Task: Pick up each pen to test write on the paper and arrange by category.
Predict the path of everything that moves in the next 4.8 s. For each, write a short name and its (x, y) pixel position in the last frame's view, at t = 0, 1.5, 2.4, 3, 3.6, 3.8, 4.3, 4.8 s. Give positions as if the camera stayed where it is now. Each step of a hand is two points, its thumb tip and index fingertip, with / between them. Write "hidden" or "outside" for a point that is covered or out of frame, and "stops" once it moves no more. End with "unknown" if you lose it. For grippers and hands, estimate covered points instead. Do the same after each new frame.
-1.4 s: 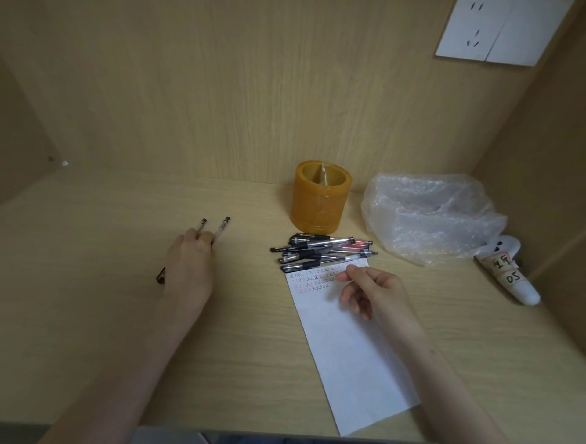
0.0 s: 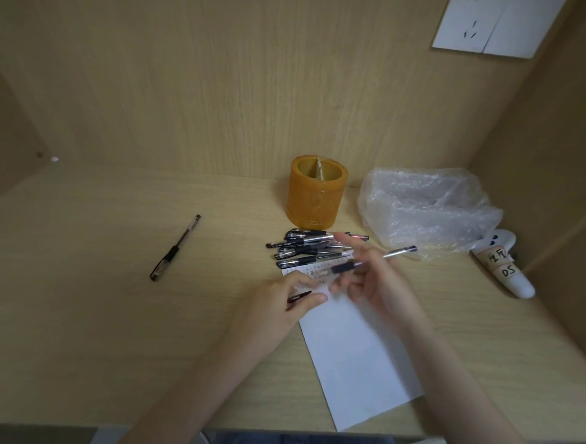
black gel pen: (368, 260) (366, 250) (367, 250) (366, 249) (386, 247) (380, 246) (353, 271) (338, 269)
left hand: (327, 295)/(322, 289) (330, 320)/(328, 295) (329, 321)/(327, 296) (331, 321)/(328, 295) (330, 320)/(328, 295) (304, 291)/(312, 266) (311, 293)/(313, 258) (305, 283)/(315, 279)
right hand: (352, 253)/(332, 238) (336, 255)/(342, 272) (336, 257)/(344, 272) (334, 257)/(342, 272) (361, 225)/(351, 242) (349, 231)/(347, 243) (325, 261)/(346, 279) (325, 268)/(313, 272)

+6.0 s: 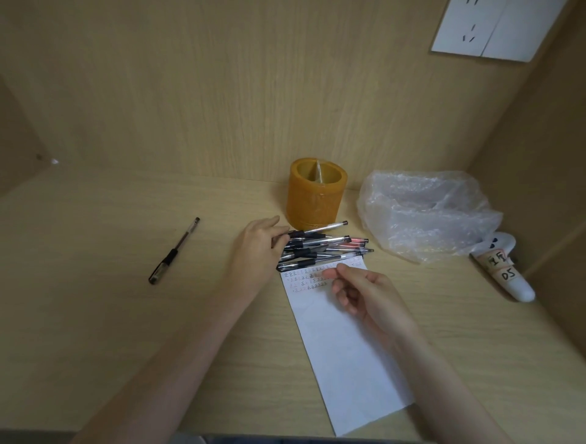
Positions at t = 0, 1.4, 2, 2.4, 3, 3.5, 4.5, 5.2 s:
black gel pen: (174, 251) (334, 271) (376, 249) (367, 254) stops
left hand: (286, 234)/(288, 220) (314, 281)/(317, 284) (329, 305)/(325, 288) (337, 322)/(333, 295) stops
right hand: (336, 265)/(322, 275) (326, 261)/(320, 274) (370, 236)/(345, 236) (331, 247)/(339, 269) (340, 257)/(343, 274) stops

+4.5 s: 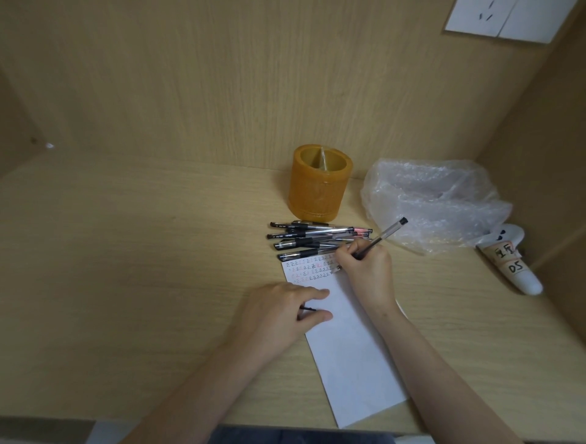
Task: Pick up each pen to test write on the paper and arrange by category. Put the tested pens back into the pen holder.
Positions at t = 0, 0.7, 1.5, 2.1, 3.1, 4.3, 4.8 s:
black gel pen: (371, 244) (371, 245) (390, 244) (371, 260) (347, 266) hidden hidden
bunch of gel pens: (318, 240) (318, 240) (318, 240) (318, 240) (318, 240) (334, 241) (328, 239)
left hand: (338, 312)/(336, 285) (338, 311)/(336, 285) (338, 312)/(336, 284) (304, 286)/(315, 250) (315, 275)/(312, 296) (325, 247)/(319, 219) (323, 249)/(322, 215)
right hand: (342, 248)/(345, 263) (341, 249)/(346, 266) (354, 234)/(359, 253) (348, 242)/(363, 265) (331, 257)/(335, 278) (351, 266)/(339, 270) (332, 264)/(336, 208)

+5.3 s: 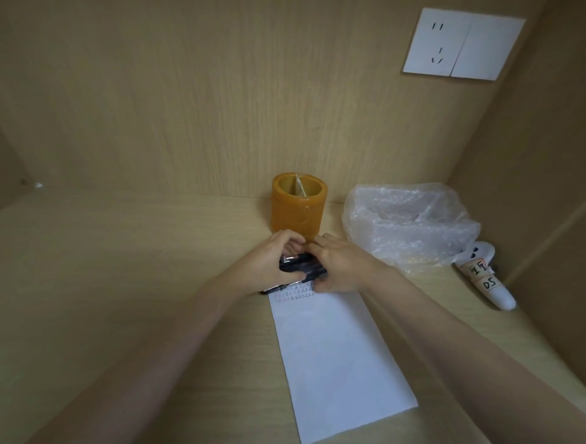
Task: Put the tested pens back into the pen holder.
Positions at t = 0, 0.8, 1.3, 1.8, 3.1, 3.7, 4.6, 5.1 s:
bunch of gel pens: (301, 268) (333, 238) (322, 274) (327, 275) (329, 269) (351, 263) (376, 253) (378, 239)
orange pen holder: (298, 207) (298, 207) (298, 207) (298, 207) (298, 207) (299, 209) (297, 278) (296, 280)
left hand: (307, 275)/(307, 240) (312, 261)/(270, 199) (358, 228)/(370, 203) (371, 232)/(378, 209) (331, 214)/(341, 195) (289, 217)/(291, 191) (306, 295)/(295, 266) (319, 289)/(291, 234)
right hand: (311, 283)/(305, 254) (310, 251)/(310, 254) (299, 274)/(299, 262) (300, 272)/(301, 242) (304, 263)/(310, 257) (324, 256)/(327, 254) (348, 237)/(349, 237) (350, 218)/(348, 219)

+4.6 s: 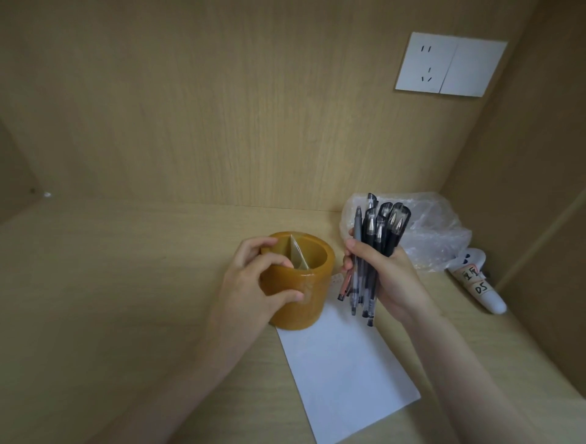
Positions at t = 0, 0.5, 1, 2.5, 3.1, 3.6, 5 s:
bunch of gel pens: (371, 257) (372, 244) (331, 212) (256, 203) (248, 206) (257, 210) (256, 219)
black gel pen: hidden hidden hidden (293, 221) (279, 253) hidden hidden
black gel pen: hidden hidden hidden (274, 201) (294, 197) (291, 257) hidden
left hand: (305, 297)/(295, 270) (317, 291)/(291, 240) (341, 235)/(341, 235) (275, 209)/(281, 208) (269, 213)/(271, 209) (278, 219)/(280, 214) (274, 226)/(280, 223)
right hand: (345, 243)/(345, 242) (346, 224)/(344, 226) (308, 187)/(297, 188) (287, 210)/(295, 197) (295, 186)/(293, 188) (292, 194)/(294, 209) (277, 196)/(275, 197)

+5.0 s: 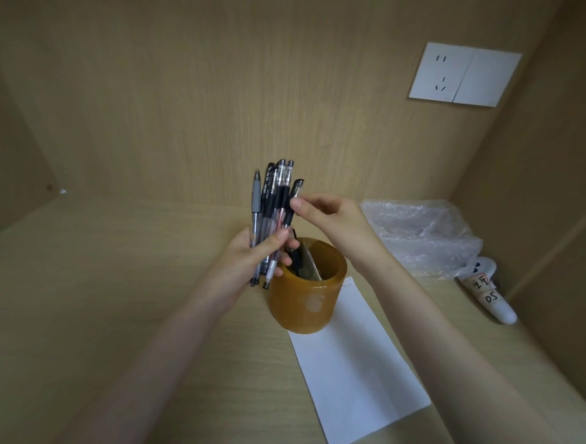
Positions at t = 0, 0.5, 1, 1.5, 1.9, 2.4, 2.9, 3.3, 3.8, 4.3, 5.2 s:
bunch of gel pens: (272, 222) (250, 212) (256, 211) (274, 218) (264, 215) (280, 219) (268, 217) (275, 221) (238, 211) (264, 218) (270, 224)
black gel pen: (284, 233) (317, 202) (298, 232) hidden hidden hidden hidden hidden hidden hidden hidden
red gel pen with black grip: hidden (268, 206) (273, 206) (301, 215) (349, 203) (318, 248) stops
red gel pen with black grip: hidden hidden (265, 208) (290, 214) (285, 209) (309, 221) (346, 215) (326, 247) stops
black gel pen: hidden hidden hidden (280, 218) (274, 213) (291, 215) (286, 213) (296, 220) (312, 211) (297, 255) (297, 255)
red gel pen with black grip: hidden hidden hidden hidden hidden hidden (274, 211) (284, 216) (258, 202) (289, 212) (332, 246)
left hand: (290, 229)/(295, 227) (272, 225)/(282, 218) (278, 224)/(286, 214) (294, 229)/(304, 218) (286, 226)/(290, 213) (301, 230)/(305, 216) (289, 226)/(295, 216) (294, 228)/(300, 218) (265, 219)/(272, 212) (291, 227)/(299, 216) (283, 221)/(298, 221)
right hand: (293, 200)/(290, 201) (329, 173)/(323, 181) (291, 210)/(291, 218) (298, 195)/(297, 203) (349, 180)/(347, 189) (329, 182)/(319, 194) (351, 187)/(347, 193) (321, 188)/(320, 189) (319, 188)/(326, 170) (300, 188)/(304, 180) (329, 190)/(330, 181)

